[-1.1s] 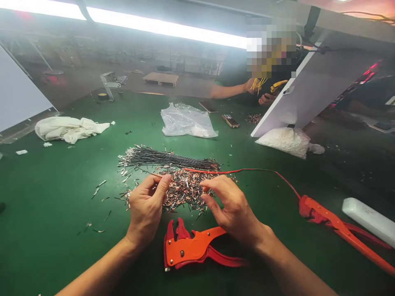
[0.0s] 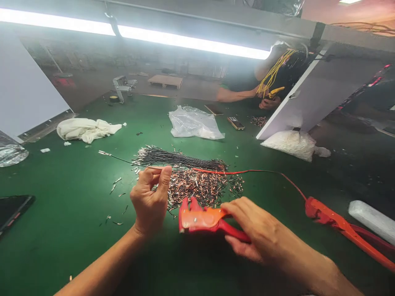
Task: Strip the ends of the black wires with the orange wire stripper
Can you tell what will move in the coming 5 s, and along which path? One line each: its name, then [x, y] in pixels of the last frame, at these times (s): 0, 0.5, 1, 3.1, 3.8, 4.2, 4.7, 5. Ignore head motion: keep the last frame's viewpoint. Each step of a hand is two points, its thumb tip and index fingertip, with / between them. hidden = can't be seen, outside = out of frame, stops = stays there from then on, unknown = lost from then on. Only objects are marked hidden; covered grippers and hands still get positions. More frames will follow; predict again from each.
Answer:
orange wire stripper: [209, 220] [214, 182] [221, 180] [219, 200] [219, 200] [219, 198] [218, 197] [220, 190]
black wire with metal terminal: [133, 164] [154, 212] [229, 230] [204, 247] [206, 244] [199, 244] [193, 247] [156, 214]
left hand: [168, 170]/[167, 176] [189, 193]/[195, 193] [226, 244]/[229, 238] [199, 218]/[205, 212] [195, 227]/[204, 214] [195, 220]/[204, 211] [199, 207]/[204, 210] [193, 197]/[198, 206]
right hand: [231, 233]/[221, 212] [223, 222]/[207, 199] [224, 223]/[211, 202] [224, 238]/[203, 228] [224, 228]/[215, 236] [222, 221]/[213, 237] [220, 217]/[216, 232] [225, 213]/[210, 224]

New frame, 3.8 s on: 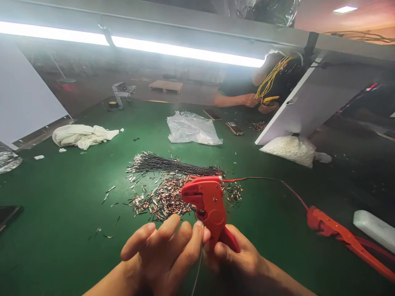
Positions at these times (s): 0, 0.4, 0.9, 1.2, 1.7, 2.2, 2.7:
orange wire stripper: [214, 215] [215, 211] [214, 210] [216, 203] [228, 195] [221, 197] [215, 200]
black wire with metal terminal: [199, 265] [192, 264] [184, 269] [146, 230] [194, 217] [195, 218] [187, 228]
left hand: [188, 244]/[199, 229] [188, 236]/[198, 226] [193, 222]/[199, 225] [186, 210]/[191, 220] [199, 220]/[204, 236] [202, 228]/[204, 245] [200, 230]/[203, 248]
right hand: [219, 247]/[211, 254] [218, 237]/[208, 253] [215, 232]/[212, 248] [221, 228]/[206, 239] [226, 229]/[209, 221] [215, 235]/[206, 221] [215, 241]/[204, 231]

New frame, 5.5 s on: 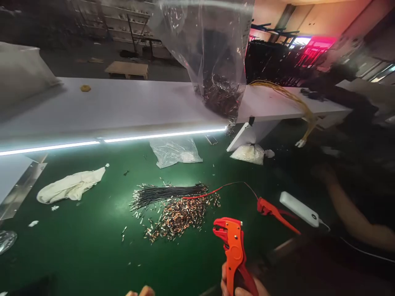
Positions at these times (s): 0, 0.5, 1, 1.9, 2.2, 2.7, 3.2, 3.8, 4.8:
black wire with metal terminal: hidden hidden outside outside outside outside [149, 291] outside [207, 269]

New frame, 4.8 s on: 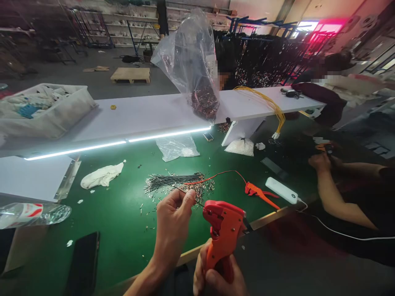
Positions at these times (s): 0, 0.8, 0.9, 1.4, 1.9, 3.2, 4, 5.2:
orange wire stripper: [224, 240] [214, 232] [213, 229] [204, 221] [215, 202] [211, 229] [209, 223] [213, 229]
black wire with metal terminal: [185, 193] [167, 194] [167, 195] [166, 189] [172, 195] [167, 192] [174, 189] [158, 193]
left hand: [194, 190]/[188, 209] [181, 195]/[179, 208] [180, 195]/[178, 208] [176, 187]/[172, 200] [182, 193]/[176, 207] [171, 183]/[173, 187] [178, 184]/[180, 190] [178, 192]/[181, 202]
right hand: [209, 275]/[202, 262] [202, 255]/[199, 269] [203, 255]/[196, 265] [211, 254]/[186, 251] [200, 220]/[196, 214] [196, 268]/[190, 249] [194, 265]/[187, 245] [198, 262]/[193, 260]

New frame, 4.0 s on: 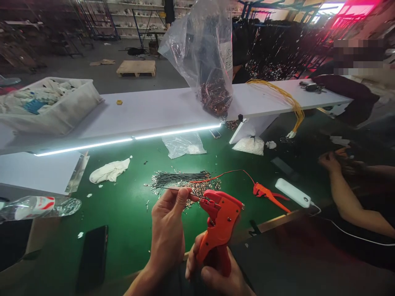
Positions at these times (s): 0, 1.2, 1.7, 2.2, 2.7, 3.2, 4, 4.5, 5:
orange wire stripper: [220, 229] [224, 236] [221, 233] [232, 197] [222, 197] [209, 202] [197, 196] [196, 187] [195, 192]
black wire with metal terminal: [184, 192] [167, 196] [164, 195] [177, 198] [176, 207] [180, 214] [189, 228] [190, 218] [174, 204]
left hand: [188, 188]/[190, 193] [188, 196]/[191, 207] [182, 194]/[186, 206] [191, 200]/[191, 216] [188, 210]/[188, 219] [187, 216]/[188, 224] [190, 223]/[190, 234] [188, 228]/[188, 238] [181, 204]/[177, 219]
right hand: [206, 276]/[197, 252] [209, 272]/[203, 267] [218, 278]/[197, 264] [213, 218]/[212, 212] [205, 220]/[205, 213] [198, 224]/[198, 216] [194, 208]/[196, 205] [194, 197]/[196, 194] [188, 203]/[187, 203]

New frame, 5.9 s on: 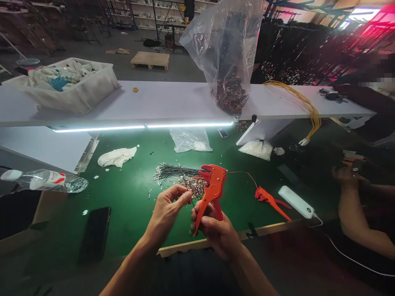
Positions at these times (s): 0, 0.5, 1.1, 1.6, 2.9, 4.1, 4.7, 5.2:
orange wire stripper: [213, 192] [224, 209] [221, 206] [229, 213] [226, 211] [212, 206] [224, 223] [221, 230]
black wire with metal terminal: [188, 189] [166, 175] [164, 213] [199, 259] [215, 253] [193, 202] [189, 187] [192, 195]
left hand: [192, 192]/[190, 197] [181, 179]/[177, 184] [189, 208]/[191, 207] [208, 224]/[213, 234] [217, 225]/[223, 227] [202, 205]/[202, 209] [199, 186]/[193, 202] [205, 193]/[194, 208]
right hand: [203, 220]/[199, 210] [219, 243]/[208, 234] [212, 239]/[203, 224] [221, 269]/[208, 231] [211, 253]/[204, 231] [207, 221]/[203, 232] [225, 255]/[206, 243] [217, 267]/[202, 252]

